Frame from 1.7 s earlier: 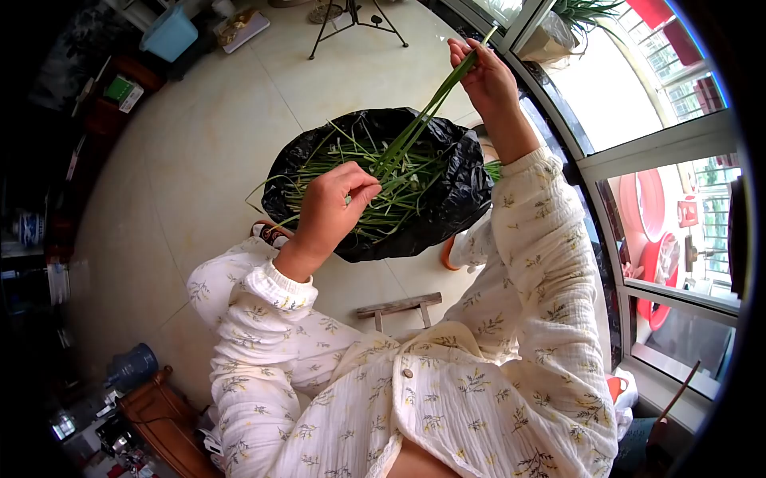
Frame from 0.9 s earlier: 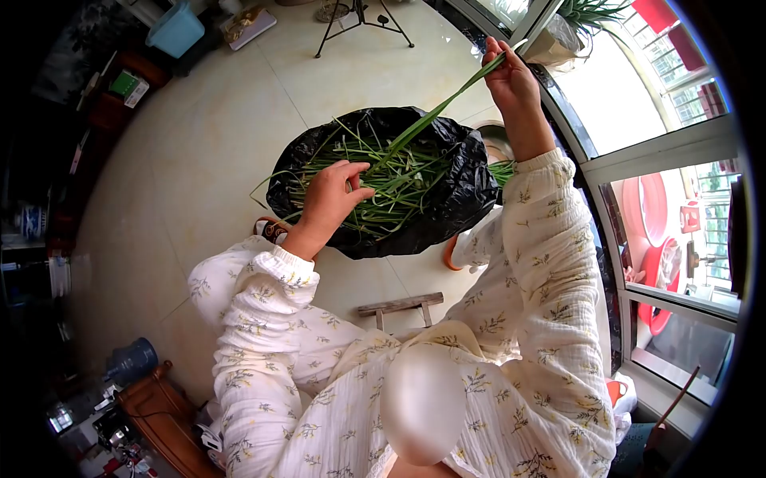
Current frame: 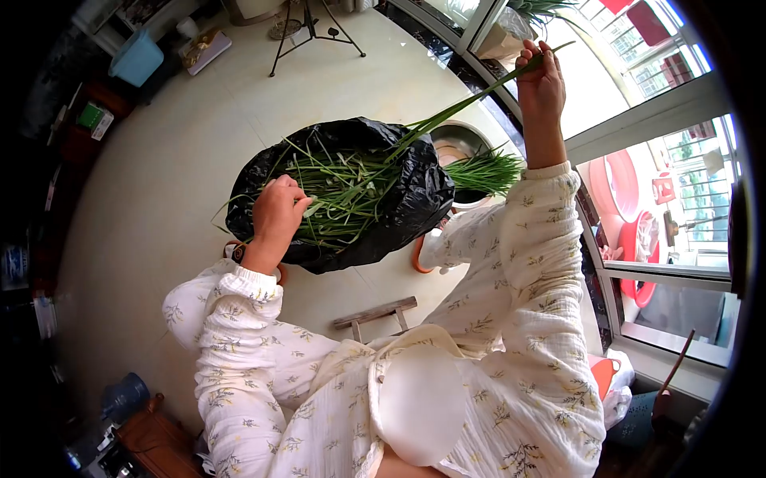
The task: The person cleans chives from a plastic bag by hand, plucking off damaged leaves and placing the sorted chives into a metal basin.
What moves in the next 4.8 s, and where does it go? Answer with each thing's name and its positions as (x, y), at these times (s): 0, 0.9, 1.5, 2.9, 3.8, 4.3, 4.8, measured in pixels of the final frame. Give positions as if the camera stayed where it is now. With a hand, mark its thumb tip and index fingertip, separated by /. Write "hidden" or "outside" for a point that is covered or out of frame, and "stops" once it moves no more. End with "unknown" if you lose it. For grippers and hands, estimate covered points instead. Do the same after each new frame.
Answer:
green chive stalk: (469, 102) (484, 171) hidden hidden hidden hidden hidden
green chive stalk: hidden hidden hidden (269, 181) (337, 201) (346, 203) (368, 217)
left hand: (305, 204)/(302, 191) (295, 183)/(293, 169) (266, 227)/(264, 223) (232, 199)/(231, 193) (297, 162)/(302, 162) (308, 174)/(309, 175) (274, 145)/(276, 146)
right hand: (550, 54)/(539, 43) (456, 168)/(452, 164) (308, 196)/(308, 192) (263, 146)/(266, 140) (309, 156)/(311, 168) (317, 171)/(320, 184) (333, 170)/(333, 186)

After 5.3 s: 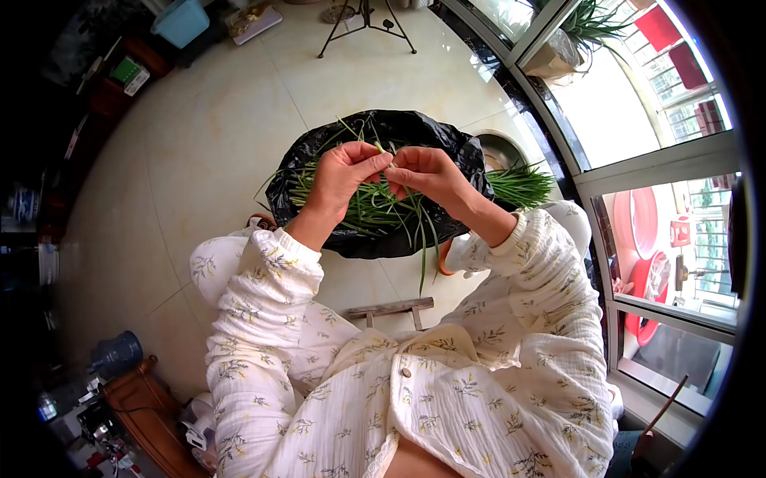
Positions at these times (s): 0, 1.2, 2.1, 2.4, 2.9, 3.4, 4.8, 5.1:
green chive stalk: (419, 209) (423, 196) (466, 155) (468, 154) (549, 138) (518, 183) hidden hidden
left hand: (384, 156)/(384, 156) (375, 144)/(379, 151) (426, 222)/(445, 229) (430, 241)/(437, 242) (392, 187)/(391, 187) (351, 167)/(354, 148) (284, 223)/(292, 220) (281, 217)/(283, 209)
right hand: (393, 166)/(392, 180) (402, 159)/(398, 179) (499, 76)/(481, 75) (504, 76)/(487, 73) (581, 91)/(571, 88) (492, 174)/(490, 173) (314, 209)/(314, 205) (314, 208)/(317, 200)

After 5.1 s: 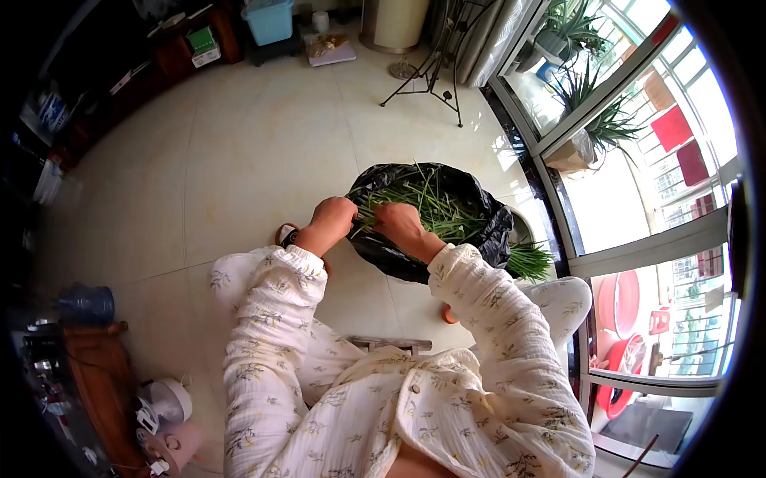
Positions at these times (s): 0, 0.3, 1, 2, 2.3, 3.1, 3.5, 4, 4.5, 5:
green chive stalk: hidden (418, 215) (475, 170) (459, 223) (457, 228) (439, 238) (421, 234) (408, 208) (445, 229) (495, 212)
left hand: (347, 224)/(351, 218) (380, 209)/(381, 197) (408, 197)/(402, 195) (457, 195)/(456, 199) (463, 208)/(461, 204) (457, 211)/(452, 211) (438, 212)/(433, 211) (414, 179)/(419, 188) (457, 206)/(460, 217) (476, 251)/(474, 264)
right hand: (378, 226)/(382, 220) (420, 202)/(426, 198) (499, 149)/(494, 149) (468, 194)/(465, 197) (467, 198)/(467, 201) (486, 191)/(490, 188) (498, 174)/(500, 170) (504, 161)/(497, 161) (460, 179)/(452, 187) (531, 161)/(518, 163)

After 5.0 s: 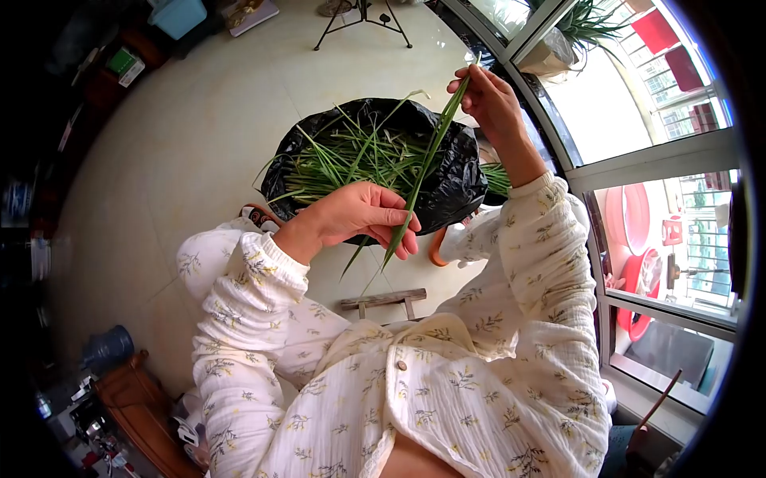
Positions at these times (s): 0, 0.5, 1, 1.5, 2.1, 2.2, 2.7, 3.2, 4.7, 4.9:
green chive stalk: (432, 149) (468, 147) (491, 137) (494, 120) (473, 127) (473, 127) (501, 118) (562, 146) hidden hidden
green chive stalk: hidden hidden hidden hidden hidden hidden hidden hidden (288, 113) (253, 101)
left hand: (408, 214)/(413, 229) (416, 229)/(420, 242) (412, 201)/(417, 212) (369, 139)/(381, 143) (409, 142)/(423, 141) (410, 137)/(426, 143) (402, 135)/(406, 139) (373, 145)/(373, 138) (274, 96)/(275, 95) (227, 82)/(232, 81)
right hand: (476, 68)/(459, 74) (529, 72)/(511, 73) (577, 90)/(564, 85) (588, 97)/(575, 89) (558, 82)/(542, 77) (554, 81)/(539, 77) (582, 93)/(569, 87) (520, 129)/(518, 128) (392, 123)/(388, 111) (376, 141)/(369, 121)

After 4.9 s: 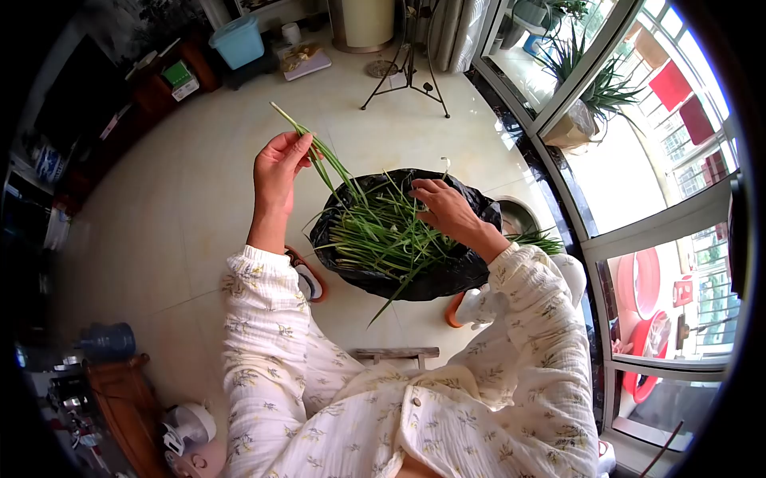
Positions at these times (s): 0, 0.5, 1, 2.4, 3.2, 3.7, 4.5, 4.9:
green chive stalk: (326, 159) (352, 163) (411, 191) (399, 221) (395, 241) (407, 245) (403, 254) (402, 245)
left hand: (307, 138)/(309, 137) (329, 138)/(342, 134) (400, 170)/(411, 166) (413, 205)/(413, 199) (404, 212)/(409, 215) (415, 218)/(420, 221) (410, 228)/(419, 237) (409, 207)/(419, 216)
right hand: (418, 209)/(415, 191) (427, 204)/(428, 198) (432, 177)/(428, 179) (449, 182)/(449, 192) (417, 194)/(418, 199) (417, 206)/(418, 208) (444, 186)/(448, 183) (418, 202)/(413, 202)

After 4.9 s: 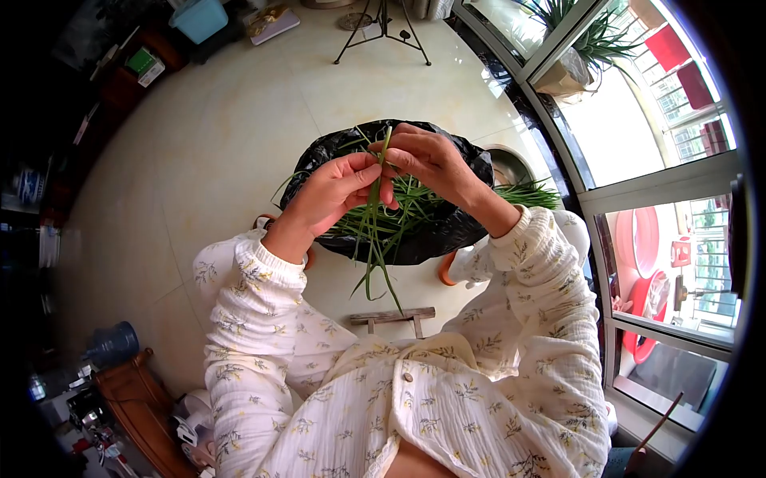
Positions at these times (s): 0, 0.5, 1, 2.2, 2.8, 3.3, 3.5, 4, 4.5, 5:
green chive stalk: (373, 209) (423, 166) (457, 151) (475, 137) (582, 126) (522, 202) (514, 204) hidden hidden hidden
left hand: (377, 164)/(391, 174) (412, 199)/(427, 202) (409, 217)/(420, 226) (396, 188)/(401, 191) (379, 183)/(385, 166) (371, 168)/(371, 153) (372, 163)/(374, 149) (337, 160)/(335, 157) (311, 196)/(312, 189) (310, 183)/(306, 169)
right hand: (388, 157)/(382, 158) (472, 86)/(455, 92) (523, 79)/(506, 77) (556, 83)/(543, 80) (618, 116)/(612, 108) (498, 192)/(497, 193) (486, 195)/(486, 196) (499, 144)/(500, 143) (336, 230)/(338, 227) (337, 191)/(340, 184)

